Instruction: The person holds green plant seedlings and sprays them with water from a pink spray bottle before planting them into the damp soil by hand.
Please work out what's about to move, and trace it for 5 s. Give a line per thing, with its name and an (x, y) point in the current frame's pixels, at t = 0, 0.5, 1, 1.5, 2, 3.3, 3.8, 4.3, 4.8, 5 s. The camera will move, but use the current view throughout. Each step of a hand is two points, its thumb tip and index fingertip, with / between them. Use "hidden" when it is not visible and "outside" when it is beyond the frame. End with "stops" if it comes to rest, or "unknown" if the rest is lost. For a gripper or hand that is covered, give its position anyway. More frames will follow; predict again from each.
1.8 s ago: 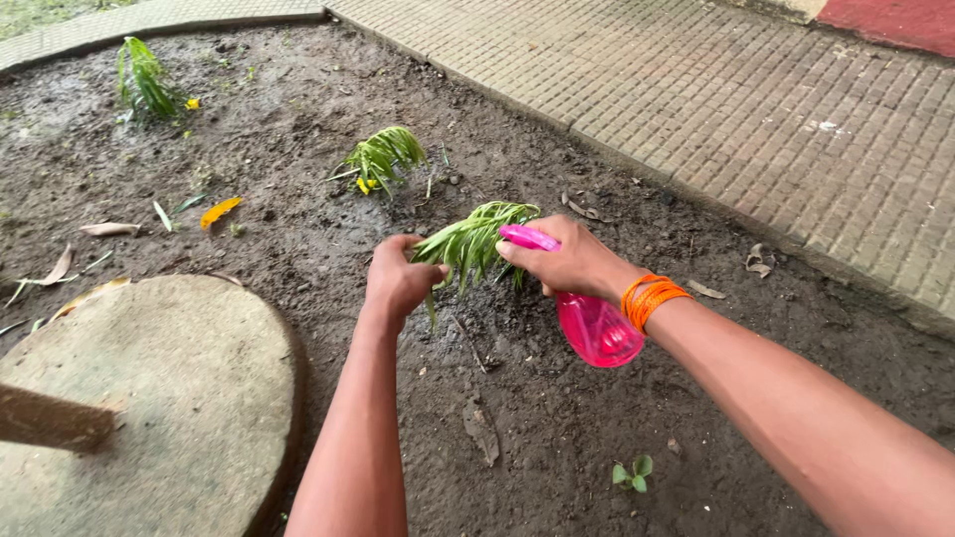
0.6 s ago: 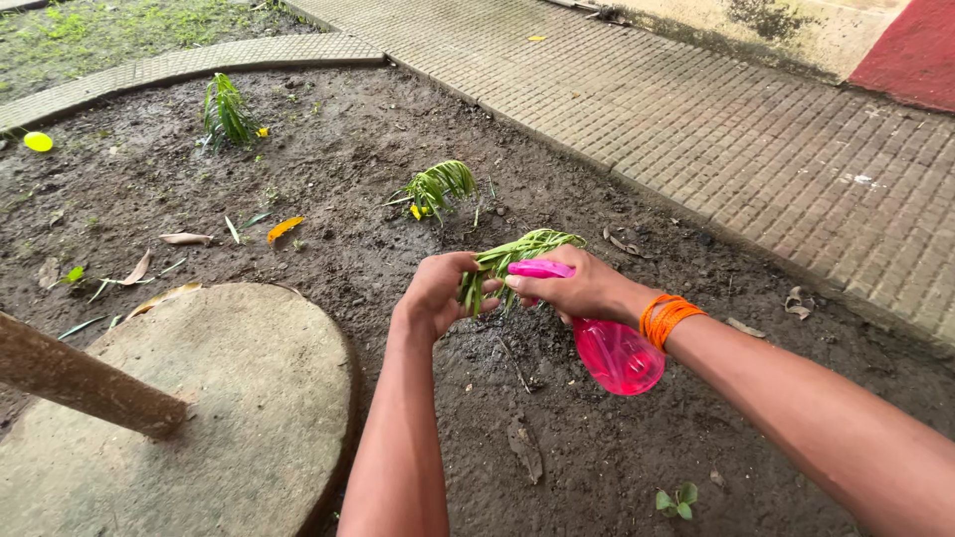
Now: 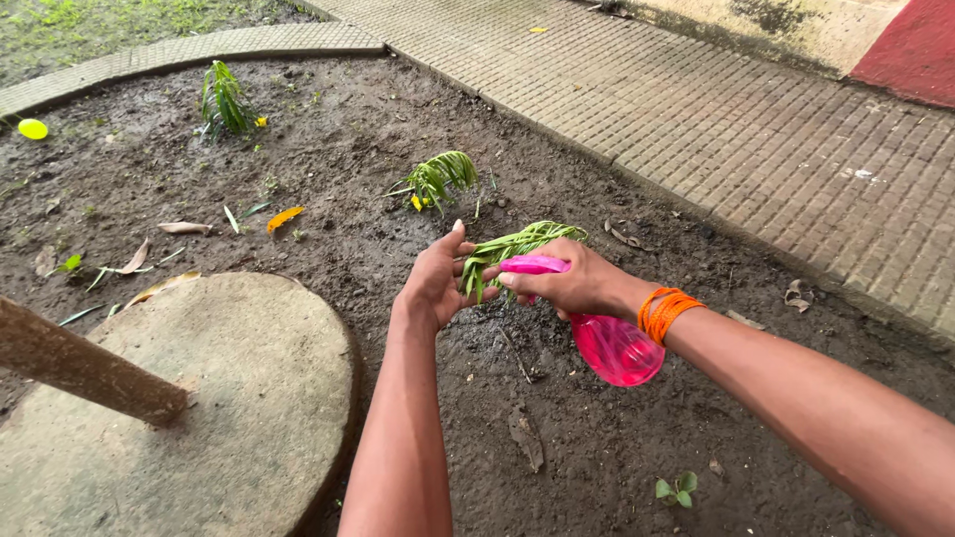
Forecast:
pink spray bottle: (609, 340) (611, 340) (617, 332) (622, 323) (610, 327) (625, 313) (643, 315) stops
drooping green seedling: (512, 251) (503, 255) (501, 260) (501, 267) (492, 268) (507, 235) (519, 244) (519, 253) stops
left hand: (458, 226)/(478, 248) (459, 245)/(471, 246) (467, 277)/(462, 248) (454, 251)/(465, 248) (448, 247)/(465, 252) (479, 239)/(447, 208) (494, 237)/(472, 228) (491, 229)/(478, 223) (485, 226)/(478, 220) (475, 227)/(475, 238)
right hand: (504, 281)/(509, 293) (509, 284)/(527, 300) (514, 274)/(527, 283) (516, 267)/(526, 276) (502, 275)/(519, 283) (523, 260)/(550, 270) (542, 259)/(565, 269) stops

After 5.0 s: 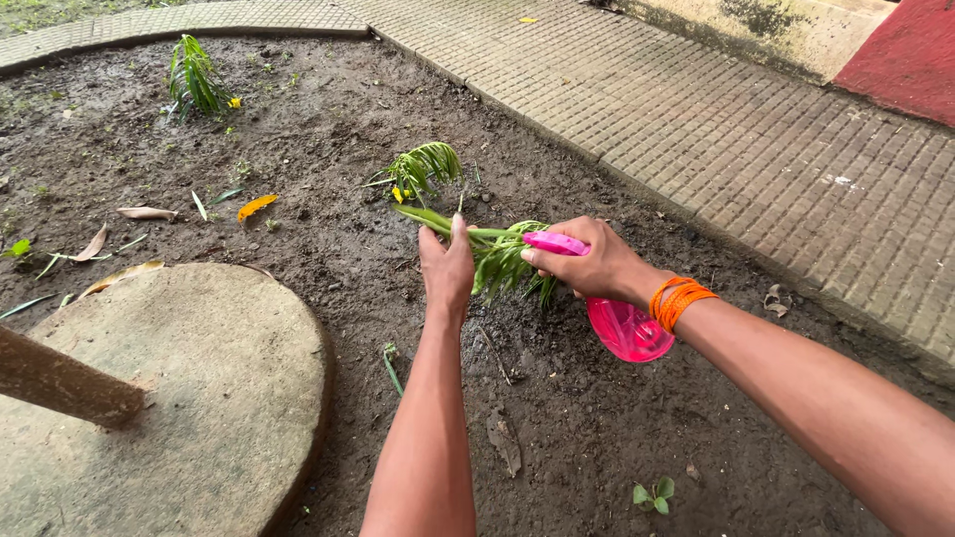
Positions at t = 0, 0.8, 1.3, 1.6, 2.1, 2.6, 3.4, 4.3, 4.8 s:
pink spray bottle: (622, 322) (627, 321) (632, 329) (626, 330) (629, 332) (625, 333) (617, 350) (617, 345) (618, 321)
left hand: (457, 220)/(457, 231) (497, 288)/(468, 238) (485, 252)/(485, 251) (478, 249)/(477, 247) (474, 250)/(478, 248) (471, 248)/(478, 248) (486, 230)/(490, 230) (453, 209)/(481, 224) (425, 199)/(478, 214)
right hand: (529, 257)/(546, 269) (536, 254)/(551, 269) (531, 266)/(553, 282) (529, 265)/(551, 280) (526, 275)/(549, 289) (522, 274)/(543, 288) (508, 303)/(533, 317) (516, 289)/(547, 303) (541, 244)/(545, 256)

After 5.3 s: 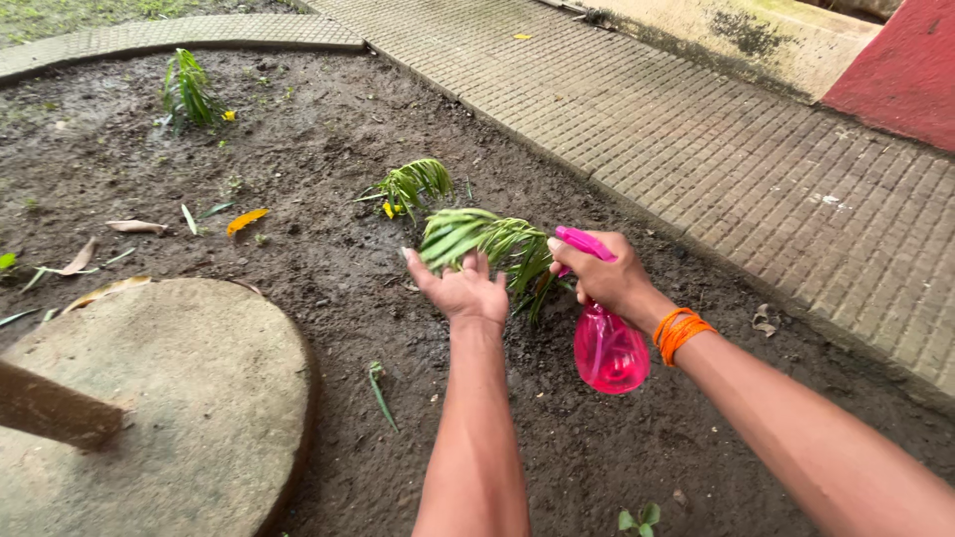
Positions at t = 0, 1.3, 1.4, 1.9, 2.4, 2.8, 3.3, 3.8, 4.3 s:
pink spray bottle: (606, 337) (600, 340) (603, 340) (629, 342) (628, 344) (620, 345) (602, 332) (614, 341) (625, 346)
drooping green seedling: (492, 243) (491, 252) (491, 251) (497, 252) (500, 254) (493, 265) (480, 255) (504, 250) (502, 253)
left hand: (405, 254)/(452, 239) (456, 238)/(461, 239) (454, 237)/(461, 237) (457, 243)/(447, 241) (475, 272)/(458, 267) (454, 282)/(462, 319) (523, 251)/(488, 258) (499, 224)/(512, 245) (466, 210)/(506, 234)
right hand: (553, 244)/(554, 262) (526, 256)/(531, 273) (525, 256)/(532, 277) (550, 259)/(565, 280) (550, 260)/(555, 273) (543, 264)/(552, 282) (531, 250)/(537, 265) (537, 259)/(546, 275) (545, 266)/(554, 281)

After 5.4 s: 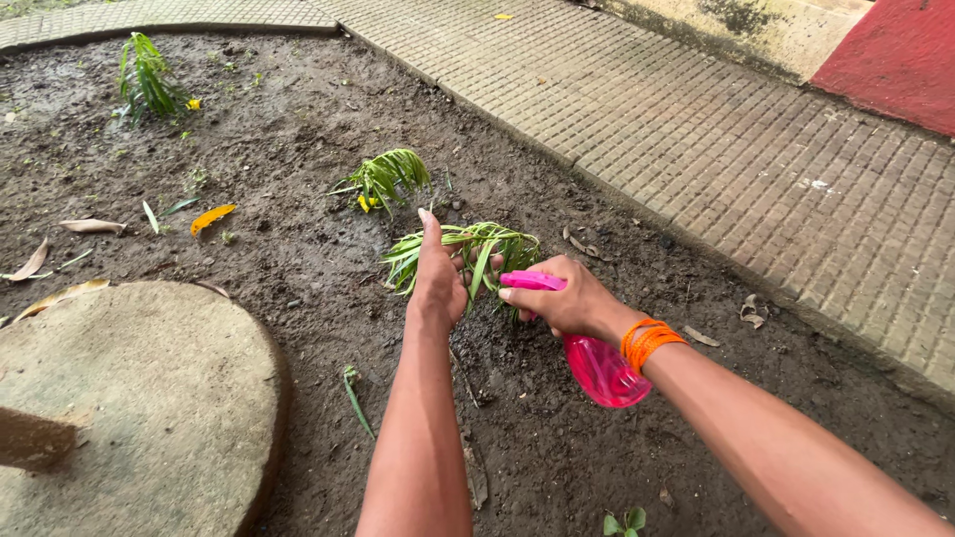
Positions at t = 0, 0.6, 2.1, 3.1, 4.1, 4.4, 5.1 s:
pink spray bottle: (600, 362) (603, 351) (592, 355) (609, 357) (616, 343) (627, 346) (642, 345)
drooping green seedling: (472, 254) (470, 254) (471, 255) (473, 256) (476, 260) (486, 270) (508, 272)
left hand: (419, 212)/(478, 233) (408, 216)/(473, 235) (435, 232)/(466, 252) (448, 258)/(462, 264) (468, 281)/(452, 298) (489, 302)/(476, 338) (491, 250)/(475, 261)
right hand: (506, 297)/(525, 313) (516, 277)/(532, 295) (501, 285)/(514, 299) (513, 290)/(529, 301) (532, 270)/(539, 275) (543, 269)/(554, 282) (555, 274)/(565, 286)

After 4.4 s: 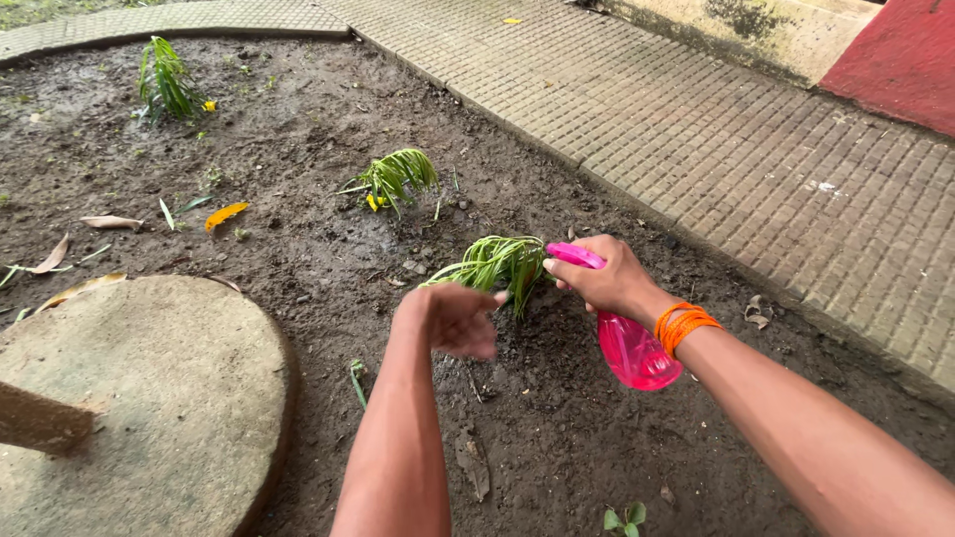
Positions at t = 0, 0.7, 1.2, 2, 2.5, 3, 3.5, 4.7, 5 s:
pink spray bottle: (633, 342) (647, 341) (643, 328) (611, 320) (589, 319) (579, 314) (578, 314) (616, 336) (620, 337)
drooping green seedling: (494, 265) (516, 269) (515, 278) (506, 268) (500, 275) stops
left hand: (496, 296)/(483, 332) (500, 246)/(484, 257) (471, 213)/(492, 250) (435, 203)/(474, 203) (427, 202)/(472, 203) (424, 201)/(478, 203) (409, 212)/(474, 206) (475, 232)/(480, 236) (468, 229)/(476, 239)
right hand: (550, 264)/(560, 278) (562, 270)/(572, 282) (560, 260)/(567, 271) (534, 250)/(543, 267) (510, 244)/(525, 264) (500, 240)/(506, 250) (498, 242)/(508, 259) (531, 271)/(539, 279) (532, 270)/(540, 277)

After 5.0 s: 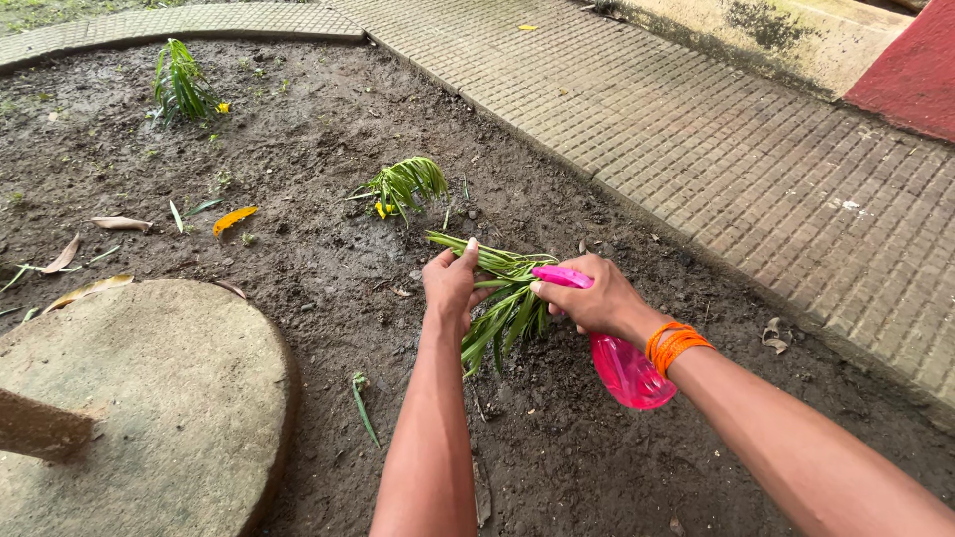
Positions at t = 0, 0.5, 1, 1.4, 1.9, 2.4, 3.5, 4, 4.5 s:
pink spray bottle: (627, 361) (630, 363) (638, 366) (641, 361) (644, 362) (652, 356) (662, 359) (656, 367) (657, 369)
drooping green seedling: (504, 292) (505, 289) (505, 287) (504, 285) (507, 295) (490, 287) (492, 274) (492, 284) (489, 282)
left hand: (472, 242)/(481, 252) (469, 241)/(479, 252) (462, 239)/(473, 250) (451, 240)/(466, 252) (415, 238)/(413, 242) (553, 314)/(537, 314) (530, 266)/(529, 267) (529, 252)/(535, 260) (536, 285)/(543, 278)
right hand: (536, 288)/(545, 295) (542, 287)/(549, 296) (547, 291)/(558, 303) (553, 287)/(568, 302) (558, 284)/(574, 300) (586, 262)/(594, 280) (591, 270)/(598, 285) (573, 285)/(588, 305) (571, 288)/(577, 298)

